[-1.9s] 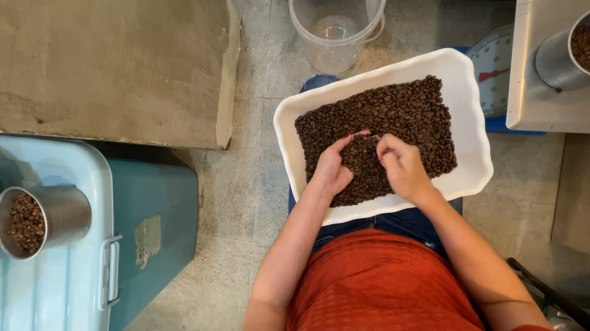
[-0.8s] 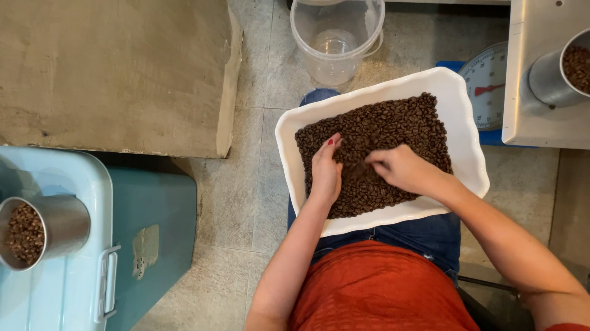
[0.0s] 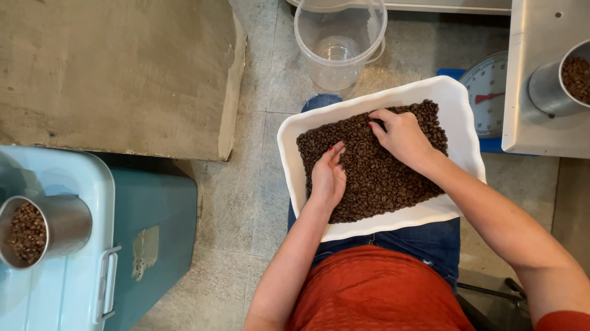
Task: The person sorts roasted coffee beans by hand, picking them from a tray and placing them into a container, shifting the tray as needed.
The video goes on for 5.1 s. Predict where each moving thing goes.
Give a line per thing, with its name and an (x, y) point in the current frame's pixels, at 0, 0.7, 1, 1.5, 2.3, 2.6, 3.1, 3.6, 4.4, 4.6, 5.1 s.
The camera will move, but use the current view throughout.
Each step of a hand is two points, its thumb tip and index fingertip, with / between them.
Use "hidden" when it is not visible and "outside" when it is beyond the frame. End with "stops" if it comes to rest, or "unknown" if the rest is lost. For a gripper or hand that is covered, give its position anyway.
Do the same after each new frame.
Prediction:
left hand: (333, 145)/(342, 135) (332, 144)/(341, 134) (334, 147)/(342, 137) (334, 147)/(342, 137) (329, 151)/(336, 143) (313, 147)/(319, 140) (314, 150)/(319, 143) (317, 150)/(321, 145) (319, 151)/(327, 146) (319, 151)/(324, 147) (319, 144)/(324, 138)
right hand: (376, 122)/(371, 118) (391, 124)/(387, 130) (369, 128)/(361, 127) (359, 126)/(356, 123) (364, 169)/(354, 167) (359, 161)/(352, 159) (350, 147)/(344, 146) (340, 146)/(333, 143) (357, 143)/(350, 150) (346, 150)/(336, 148) (343, 143)/(336, 142)

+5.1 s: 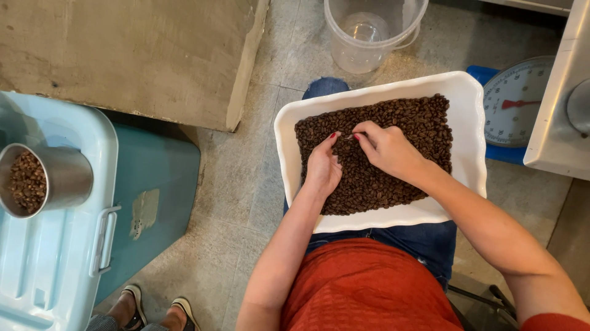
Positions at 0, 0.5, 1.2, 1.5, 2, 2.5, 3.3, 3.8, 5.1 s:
white plastic tray of coffee beans: (380, 154) (380, 154) (380, 154) (380, 154) (380, 154) (380, 154) (351, 176) (337, 145) (280, 135)
left hand: (336, 132)/(341, 126) (331, 136)/(339, 133) (335, 133)/(346, 129) (337, 135)/(348, 128) (336, 136)/(350, 130) (340, 135)/(353, 127) (328, 148)/(328, 122) (279, 135)/(272, 108) (179, 143)/(177, 120)
right hand: (362, 134)/(355, 132) (357, 149)/(349, 145) (376, 140)/(365, 148) (358, 151)/(350, 147) (358, 151)/(348, 148) (359, 148)/(356, 148) outside/(584, 55) (329, 81)/(336, 83) (248, 74)/(254, 77)

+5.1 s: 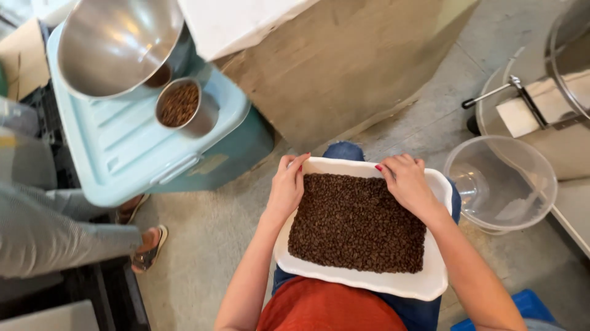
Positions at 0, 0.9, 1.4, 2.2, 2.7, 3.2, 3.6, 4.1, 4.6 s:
white plastic tray of coffee beans: (361, 225) (393, 237) stops
left hand: (298, 170)/(311, 156) (371, 208)/(357, 199) (366, 185)/(370, 195) (365, 186)/(369, 196) stops
right hand: (379, 167)/(380, 171) (403, 264)/(428, 229) (380, 238)/(378, 219) (421, 202)/(417, 204) (399, 226)/(392, 217) (406, 223)/(399, 222) (400, 232)/(393, 225) (393, 229)/(390, 228) (386, 238)/(382, 234)

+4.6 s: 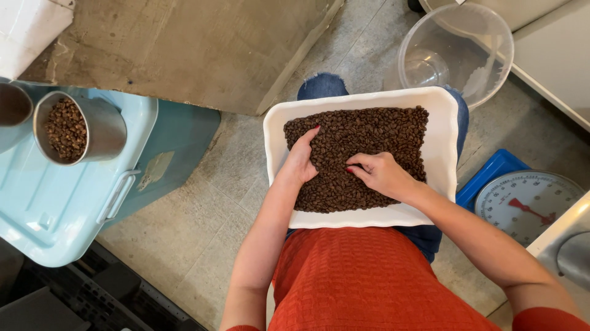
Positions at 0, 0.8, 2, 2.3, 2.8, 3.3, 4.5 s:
left hand: (320, 125)/(330, 131) (324, 125)/(334, 132) (334, 131)/(344, 137) stops
right hand: (354, 168)/(349, 166) (360, 169)/(354, 165) (373, 196)/(365, 192) (368, 197)/(360, 191) (361, 198)/(355, 191) (363, 193)/(359, 193) (357, 188)/(352, 190)

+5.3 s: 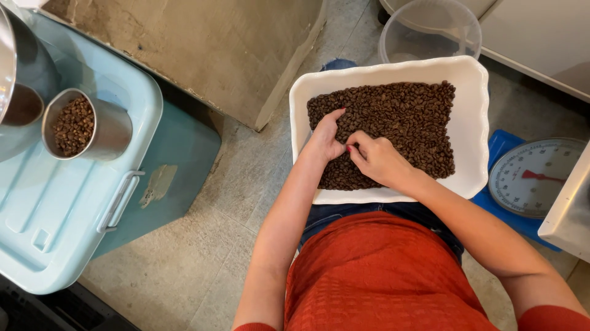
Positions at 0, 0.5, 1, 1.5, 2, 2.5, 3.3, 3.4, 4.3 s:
right hand: (356, 145)/(351, 145) (359, 134)/(349, 132) (356, 133)/(351, 134) (400, 116)/(391, 121) (379, 129)/(364, 121) (384, 94)/(377, 87) (381, 105)/(372, 101) (374, 113)/(365, 109) (385, 105)/(378, 111)

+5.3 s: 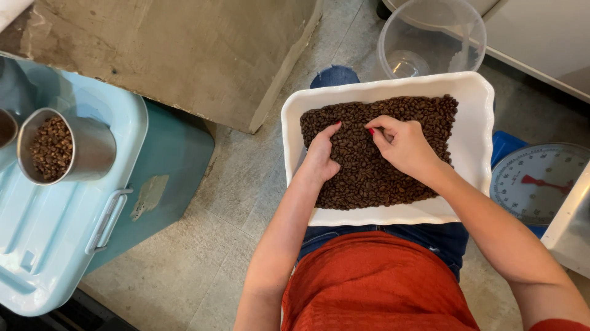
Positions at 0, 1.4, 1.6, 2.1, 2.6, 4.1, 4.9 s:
right hand: (379, 132)/(368, 132) (349, 145)/(342, 141) (350, 144)/(342, 141) (381, 134)/(371, 141) (350, 157)/(345, 156) (374, 173)/(368, 161) (386, 160)/(376, 155)

